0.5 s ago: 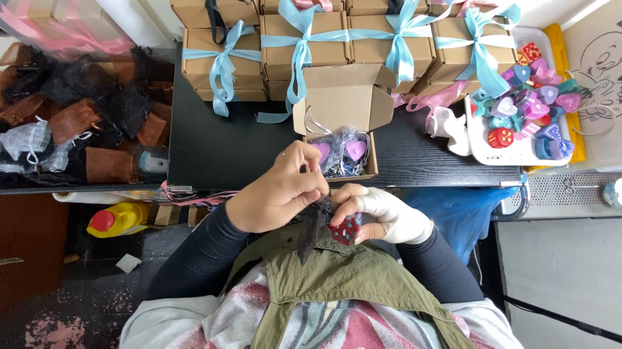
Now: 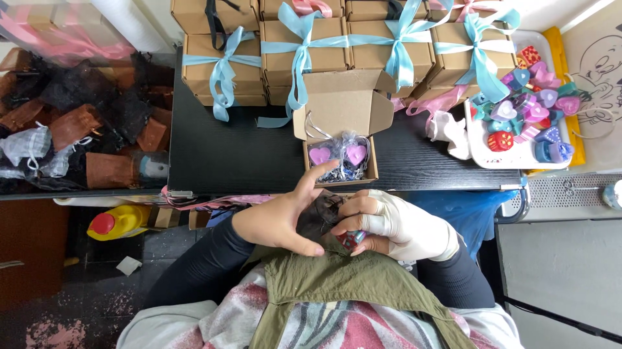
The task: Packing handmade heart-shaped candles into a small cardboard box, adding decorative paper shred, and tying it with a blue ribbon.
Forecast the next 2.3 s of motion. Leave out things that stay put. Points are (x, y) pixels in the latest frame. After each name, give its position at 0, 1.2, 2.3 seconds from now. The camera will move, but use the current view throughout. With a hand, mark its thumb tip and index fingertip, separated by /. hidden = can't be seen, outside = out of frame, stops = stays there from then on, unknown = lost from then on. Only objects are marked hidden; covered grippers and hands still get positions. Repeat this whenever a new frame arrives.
black organza pouch: (319, 215) (331, 202) (325, 207)
red candle with blue dots: (352, 238) (342, 200) (322, 214)
left hand: (323, 253)/(336, 163) (335, 221)/(335, 181) (322, 182)/(330, 187)
right hand: (354, 257)/(337, 235) (351, 211)/(359, 189) (348, 215)/(353, 203)

